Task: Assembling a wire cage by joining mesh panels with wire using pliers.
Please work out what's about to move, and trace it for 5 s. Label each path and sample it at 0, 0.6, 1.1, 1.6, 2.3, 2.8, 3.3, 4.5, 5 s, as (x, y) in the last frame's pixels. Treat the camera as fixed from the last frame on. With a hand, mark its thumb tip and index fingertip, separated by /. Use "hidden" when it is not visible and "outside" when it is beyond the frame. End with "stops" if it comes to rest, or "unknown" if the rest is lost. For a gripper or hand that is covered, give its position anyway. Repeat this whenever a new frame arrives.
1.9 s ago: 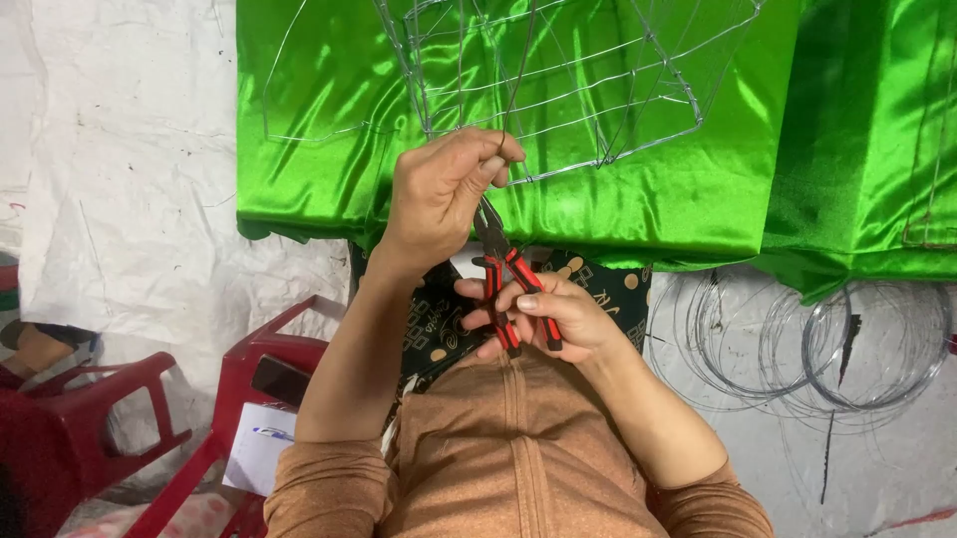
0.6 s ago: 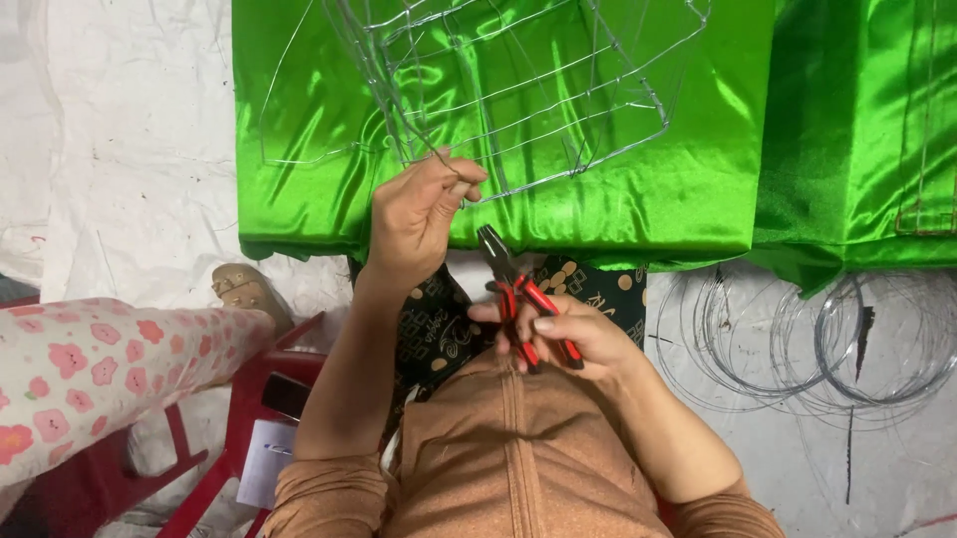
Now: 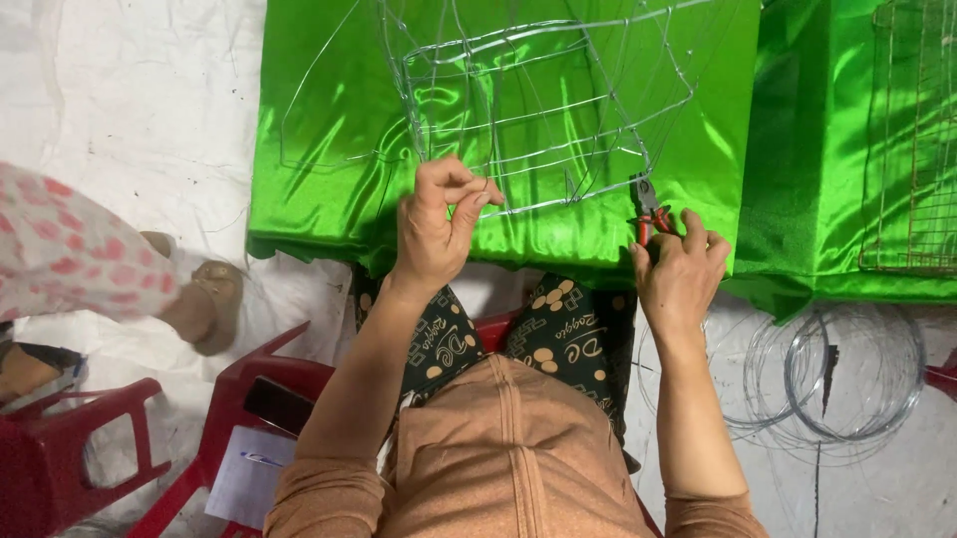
unfinished silver wire cage: (531, 82) (512, 86) (526, 84) (537, 75) (541, 72) (534, 83) (534, 74) (541, 73) (525, 85)
left hand: (483, 192)/(471, 181) (477, 247)/(473, 216) (481, 240)/(473, 220) (482, 234)/(486, 209) (507, 228)/(498, 206) (505, 229)/(501, 223) (514, 235)/(509, 234) (516, 233)/(506, 237) (508, 219)/(493, 229)
right hand: (629, 249)/(654, 244) (466, 226)/(472, 227) (479, 218)/(485, 223) (487, 213)/(489, 216) (580, 102)/(563, 134) (631, 223)/(622, 211) (551, 201)/(557, 205) (530, 238)/(524, 231) (565, 229)/(565, 221)

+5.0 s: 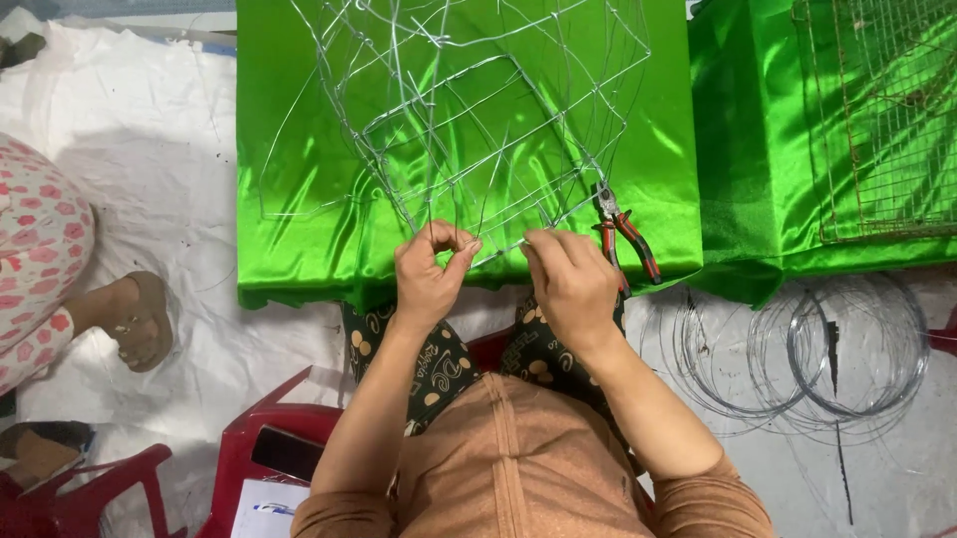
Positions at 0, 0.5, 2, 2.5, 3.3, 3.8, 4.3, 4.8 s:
unfinished silver wire cage: (471, 117) (466, 117) (456, 114) (465, 115) (461, 117) (452, 126) (450, 123) (459, 125)
left hand: (475, 240)/(462, 250) (467, 246)/(456, 251) (464, 247)/(453, 250) (456, 227)/(442, 225) (419, 214)/(382, 168) (398, 220)/(407, 208) (393, 213)/(401, 199) (407, 222)/(393, 218)
right hand: (528, 242)/(526, 235) (488, 239)/(475, 227) (460, 231)/(457, 227) (523, 242)/(506, 236) (476, 237)/(460, 240) (467, 243)/(453, 249) (461, 240)/(443, 244) (455, 292)/(447, 281)

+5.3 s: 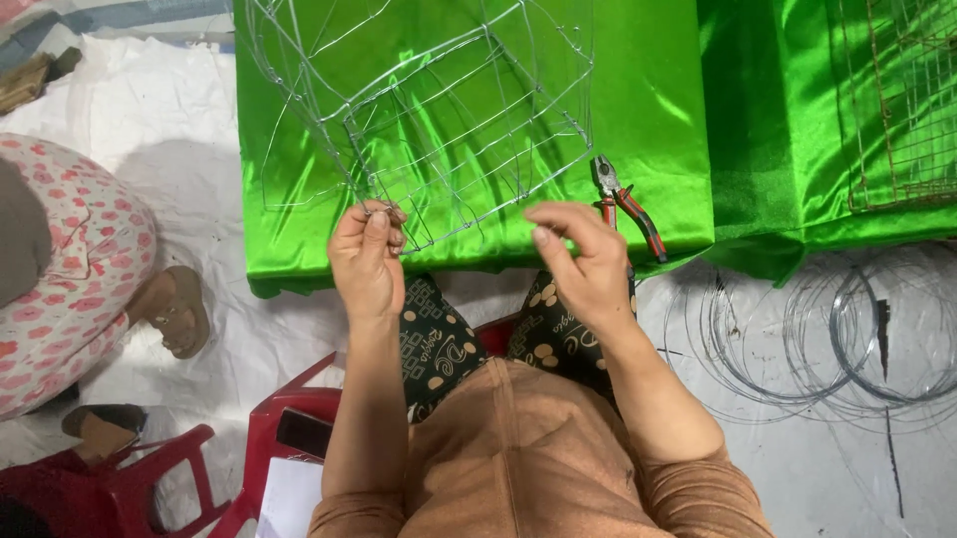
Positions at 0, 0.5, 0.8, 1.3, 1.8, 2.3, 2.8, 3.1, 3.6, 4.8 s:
unfinished silver wire cage: (437, 102) (450, 114) (455, 108) (454, 106) (459, 104) (455, 108) (457, 105) (445, 104) (455, 104) (449, 113)
left hand: (379, 210)/(384, 207) (414, 246)/(419, 235) (384, 230)/(394, 225) (383, 231)/(375, 210) (399, 238)/(393, 217) (414, 234)/(411, 220) (419, 232)/(416, 224) (422, 233)/(419, 226) (421, 239)/(405, 222) (411, 225)/(419, 216)
right hand: (543, 224)/(525, 215) (514, 237)/(505, 229) (577, 213)/(575, 200) (567, 220)/(566, 206) (579, 214)/(578, 202) (427, 228)/(418, 204) (453, 218)/(442, 205) (411, 200)/(404, 205) (449, 200)/(446, 192) (447, 210)/(442, 204)

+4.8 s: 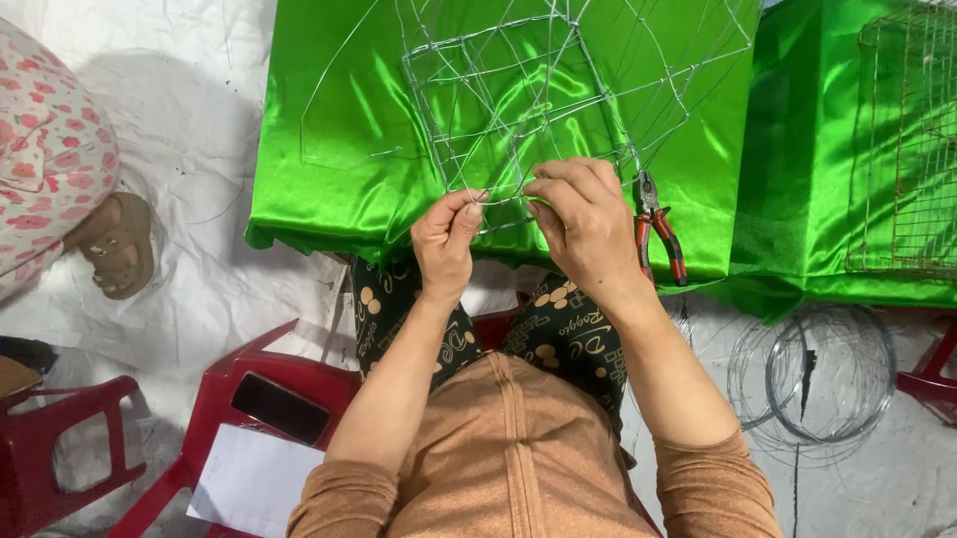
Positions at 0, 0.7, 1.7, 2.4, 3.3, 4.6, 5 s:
red and black pliers: (653, 226) (653, 226) (653, 226) (653, 226) (651, 226) (652, 314) (529, 275)
left hand: (476, 204)/(484, 196) (465, 209)/(476, 208) (484, 232)/(458, 204) (464, 217)/(458, 193) (472, 265)/(466, 248) (477, 243)/(484, 239) (478, 246)/(483, 240)
right hand: (530, 196)/(527, 189) (498, 209)/(497, 183) (522, 212)/(515, 209) (506, 225)/(496, 230) (630, 253)/(655, 248) (661, 323)/(634, 315) (534, 319)/(542, 303)

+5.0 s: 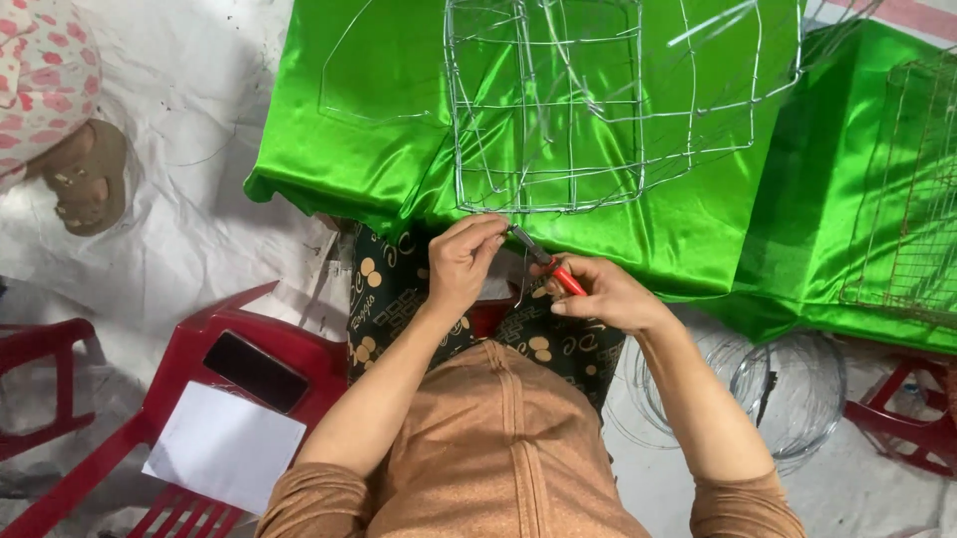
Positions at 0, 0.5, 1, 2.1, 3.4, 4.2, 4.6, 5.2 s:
red and black pliers: (550, 267) (547, 256) (555, 251) (555, 264) (559, 285) (667, 233) (666, 231) (693, 236)
left hand: (503, 231)/(510, 225) (498, 233)/(503, 226) (502, 230)/(511, 225) (513, 228)/(526, 222) (513, 244)/(521, 240) (513, 209)/(490, 214) (510, 217)/(503, 190) (498, 219)/(521, 180)
right hand: (550, 312)/(560, 297) (568, 298)/(584, 288) (562, 267)/(576, 265) (543, 300)/(563, 289) (550, 322)/(568, 328) (643, 263)/(664, 259) (640, 261)/(665, 246) (539, 202)/(526, 195)

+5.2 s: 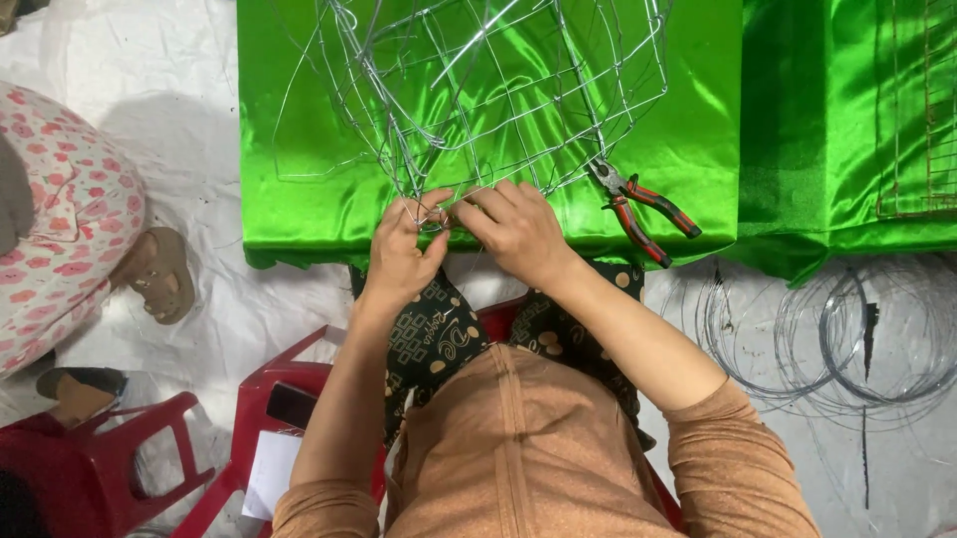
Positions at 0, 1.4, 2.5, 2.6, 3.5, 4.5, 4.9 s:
unfinished silver wire cage: (486, 87) (492, 80) (492, 86) (490, 79) (446, 8) outside outside
left hand: (446, 234)/(449, 194) (433, 223)/(440, 212) (462, 216)/(457, 196) (460, 191)/(457, 172) (377, 103)/(353, 102) (358, 79)/(327, 72) (362, 79)/(335, 69)
right hand: (464, 212)/(455, 208) (470, 213)/(459, 212) (550, 211)/(545, 201) (557, 201)/(548, 191) (582, 121)/(601, 112) (550, 78)/(552, 71) (560, 109)/(595, 73)

